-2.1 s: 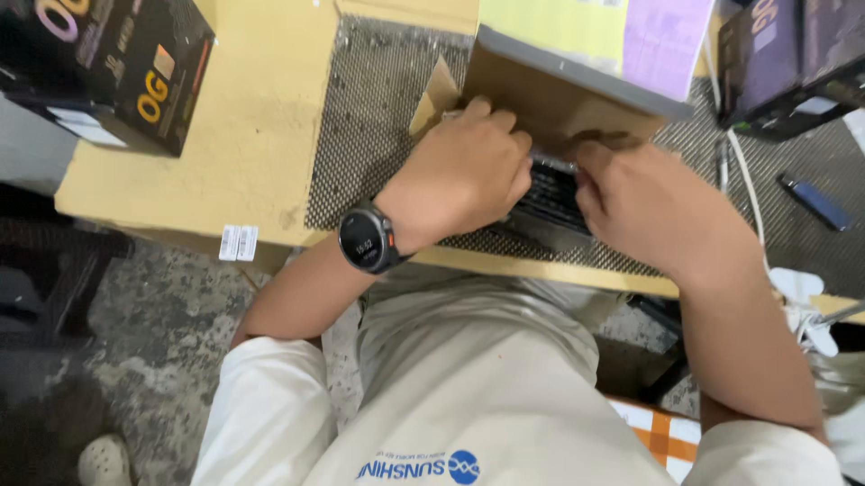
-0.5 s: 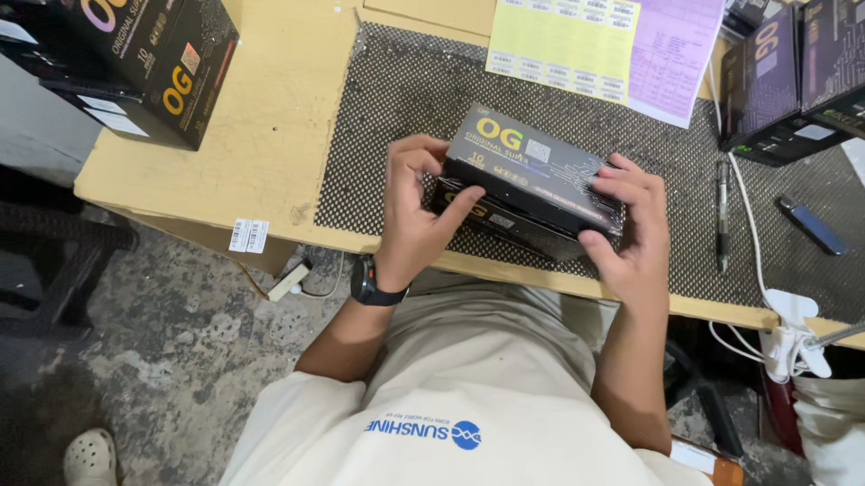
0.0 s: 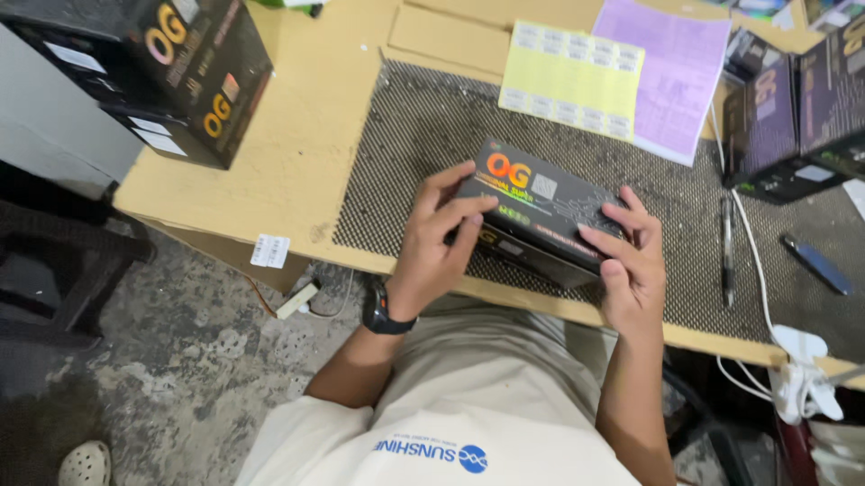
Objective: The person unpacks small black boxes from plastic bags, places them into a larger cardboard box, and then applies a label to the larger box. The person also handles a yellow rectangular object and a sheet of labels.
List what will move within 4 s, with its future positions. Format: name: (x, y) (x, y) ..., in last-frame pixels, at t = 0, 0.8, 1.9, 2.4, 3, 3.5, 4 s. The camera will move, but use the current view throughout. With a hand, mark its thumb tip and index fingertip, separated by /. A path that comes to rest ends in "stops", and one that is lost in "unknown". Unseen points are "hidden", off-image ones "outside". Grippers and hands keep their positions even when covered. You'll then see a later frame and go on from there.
black OG cardboard box: (541, 213) (542, 206) (542, 204) (538, 208) (545, 209) (648, 146) (740, 100)
left hand: (479, 221)/(498, 206) (500, 244)/(503, 209) (519, 249)/(538, 234) (515, 249)/(530, 239) (693, 472)/(686, 472) (596, 279)/(606, 253) (644, 169)/(650, 149)
right hand: (610, 273)/(587, 234) (586, 254)/(643, 211) (605, 262)/(634, 211) (545, 291)/(611, 198) (557, 285)/(611, 207) (632, 218)/(711, 177) (706, 159)/(819, 137)

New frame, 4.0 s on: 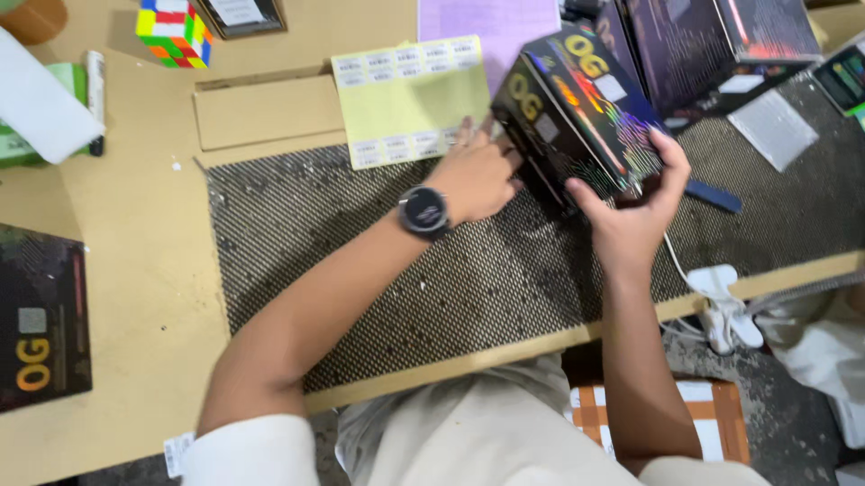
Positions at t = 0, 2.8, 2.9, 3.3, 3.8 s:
black OG cardboard box: (578, 119) (563, 77) (565, 82) (584, 67) (577, 65)
left hand: (521, 196)/(521, 166) (541, 172)/(524, 83) (541, 171)/(523, 86) (548, 161)/(544, 84) (541, 139)/(545, 89)

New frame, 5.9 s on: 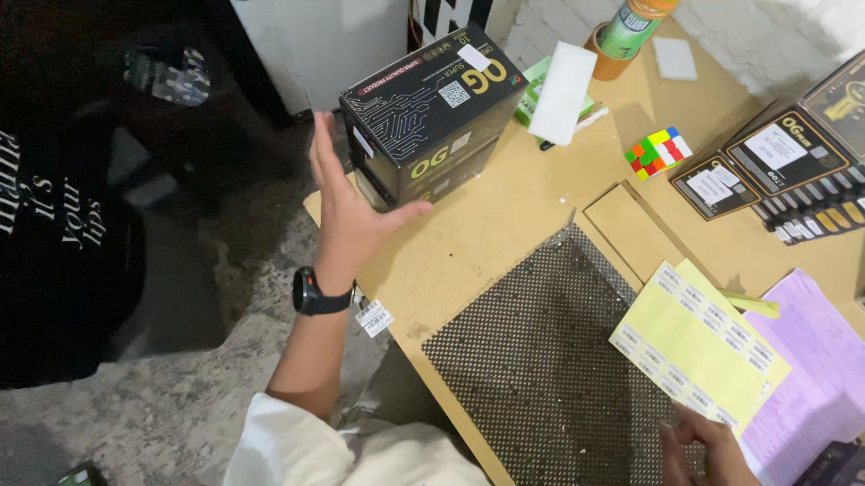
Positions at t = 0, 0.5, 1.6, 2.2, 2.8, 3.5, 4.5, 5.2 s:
black OG cardboard box: (430, 108) (456, 161) (673, 433) (618, 376) (580, 344) (573, 341) (571, 344) (566, 335)
yellow label sheet, mostly peeled: (699, 348) (699, 348) (699, 348) (699, 348) (699, 348) (679, 343) (678, 345) (665, 345)
left hand: (430, 210)/(317, 124) (484, 241)/(384, 175) outside (617, 475)/(643, 405) (604, 432)/(622, 339) (596, 429)/(619, 342) (596, 426)/(620, 338) (595, 423)/(613, 322)
right hand: (673, 435)/(680, 423) (639, 470)/(646, 429) (770, 461)/(673, 427) (687, 438)/(628, 391) (692, 423)/(742, 396) (700, 427)/(753, 417) (700, 414)/(750, 392) (685, 382)/(730, 361)

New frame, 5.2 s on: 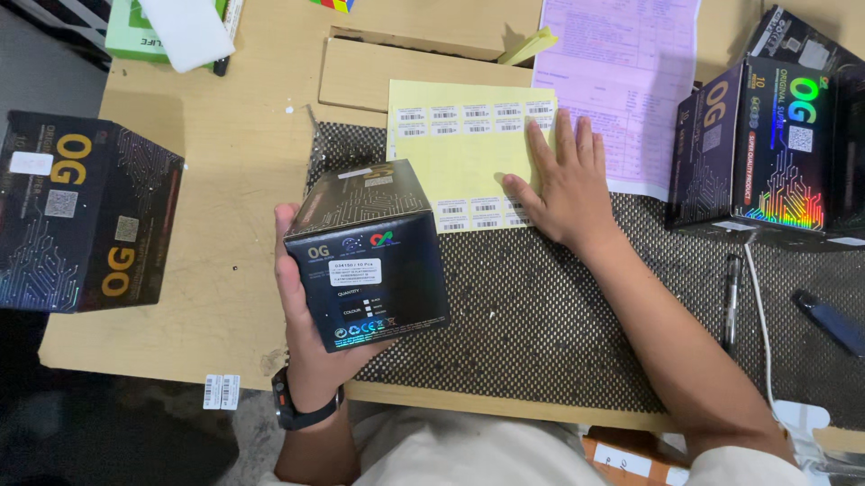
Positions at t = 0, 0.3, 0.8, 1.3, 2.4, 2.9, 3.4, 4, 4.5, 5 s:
black OG cardboard box: (366, 254) (367, 253) (366, 254) (367, 251) (370, 264) (365, 263) (373, 273) (321, 294) (316, 290) (316, 289)
yellow label sheet, mostly peeled: (473, 165) (475, 165) (475, 165) (490, 163) (498, 165) (490, 170) (489, 167) (520, 166) (540, 176) (545, 179)
left hand: (410, 337)/(283, 268) (416, 327)/(288, 268) (413, 333)/(284, 268) (417, 334)/(288, 263) (410, 333)/(288, 272) (391, 326)/(272, 286) (375, 334)/(288, 292) (280, 330)/(234, 318) (363, 349)/(227, 312) (320, 318)/(228, 308)
right hand: (507, 185)/(533, 126) (508, 186)/(533, 127) (513, 173)/(537, 123) (546, 105)/(574, 81) (548, 121)/(571, 82) (530, 139)/(542, 85) (504, 181)/(503, 124) (545, 169)/(508, 126) (519, 164)/(518, 114) (497, 182)/(495, 125)

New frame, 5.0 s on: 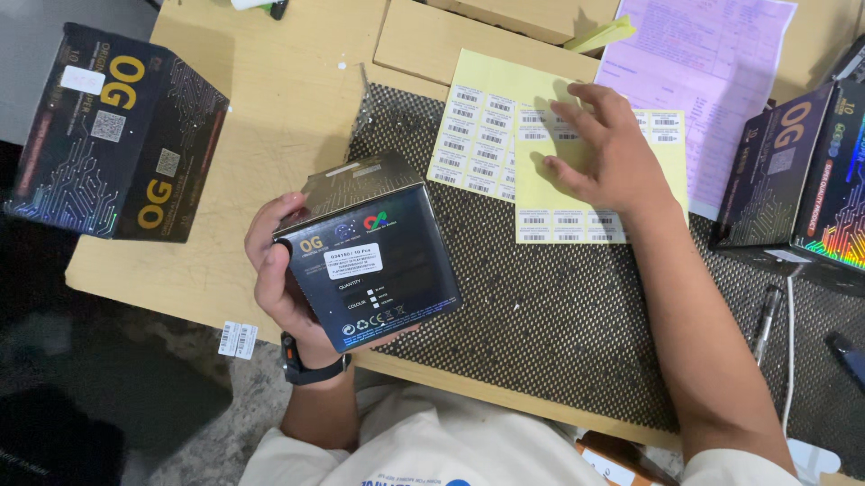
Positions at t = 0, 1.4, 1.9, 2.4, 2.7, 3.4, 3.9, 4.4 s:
black OG cardboard box: (366, 251) (369, 248) (367, 248) (366, 246) (376, 238) (382, 230) (367, 246) (364, 214)
yellow label sheet, mostly peeled: (600, 175) (630, 190) stops
yellow label sheet, mostly full: (492, 119) (518, 125) (518, 123) (513, 121) (520, 117) (527, 114) (505, 123) (513, 137)
left hand: (364, 282)/(280, 256) (317, 283)/(284, 243) (309, 284)/(277, 243) (353, 291)/(257, 232) (412, 312)/(278, 240) (415, 282)/(298, 239) (432, 313)/(267, 227) (429, 281)/(312, 206)
right hand: (547, 172)/(556, 112) (517, 200)/(511, 148) (505, 205)/(500, 148) (504, 208)/(494, 149) (502, 209)/(494, 146) (499, 210)/(498, 142) (495, 215)/(492, 149) (497, 211)/(477, 157)

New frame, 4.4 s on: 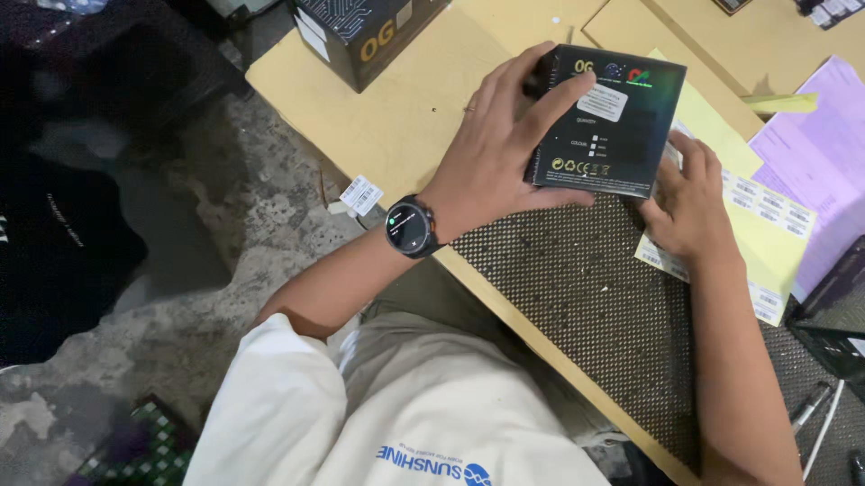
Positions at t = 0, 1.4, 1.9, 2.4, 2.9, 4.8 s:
black OG cardboard box: (604, 121) (604, 116) (602, 117) (591, 144) (567, 187) (505, 114)
yellow label sheet, mostly full: (705, 135) (705, 135) (705, 135) (705, 135) (678, 142) (805, 36)
left hand: (599, 212)/(587, 88) (601, 205)/(584, 85) (600, 205)/(585, 85) (574, 217)/(583, 117) (537, 255)/(544, 204) (603, 314)/(624, 287)
right hand: (640, 203)/(645, 151) (643, 200)/(647, 155) (642, 202)/(652, 154) (644, 202)/(655, 155) (688, 166)/(715, 121) outside

